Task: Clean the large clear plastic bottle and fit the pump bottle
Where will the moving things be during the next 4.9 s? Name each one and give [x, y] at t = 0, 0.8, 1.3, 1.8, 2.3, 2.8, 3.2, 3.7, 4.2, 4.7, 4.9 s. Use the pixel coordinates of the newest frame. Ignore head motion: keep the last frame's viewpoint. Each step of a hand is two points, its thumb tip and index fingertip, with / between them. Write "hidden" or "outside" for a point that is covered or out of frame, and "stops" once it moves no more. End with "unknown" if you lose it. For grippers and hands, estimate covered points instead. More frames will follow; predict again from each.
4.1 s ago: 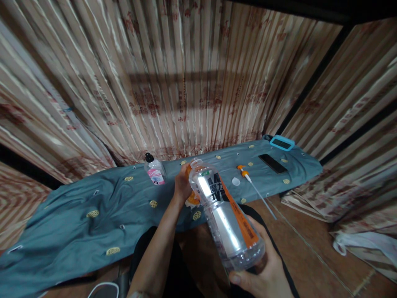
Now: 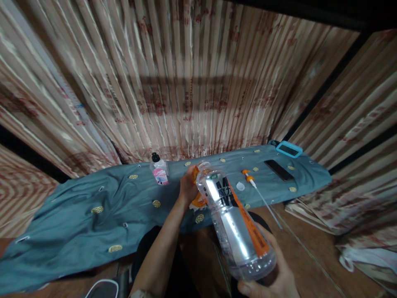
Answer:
right hand: [242, 279]/[249, 225] [242, 280]/[248, 225] [239, 285]/[249, 225] [234, 283]/[250, 225] [238, 285]/[252, 226] [242, 280]/[251, 225] [241, 281]/[251, 224] [244, 278]/[250, 225] [244, 280]/[251, 225] [241, 282]/[253, 225] [240, 282]/[253, 225]

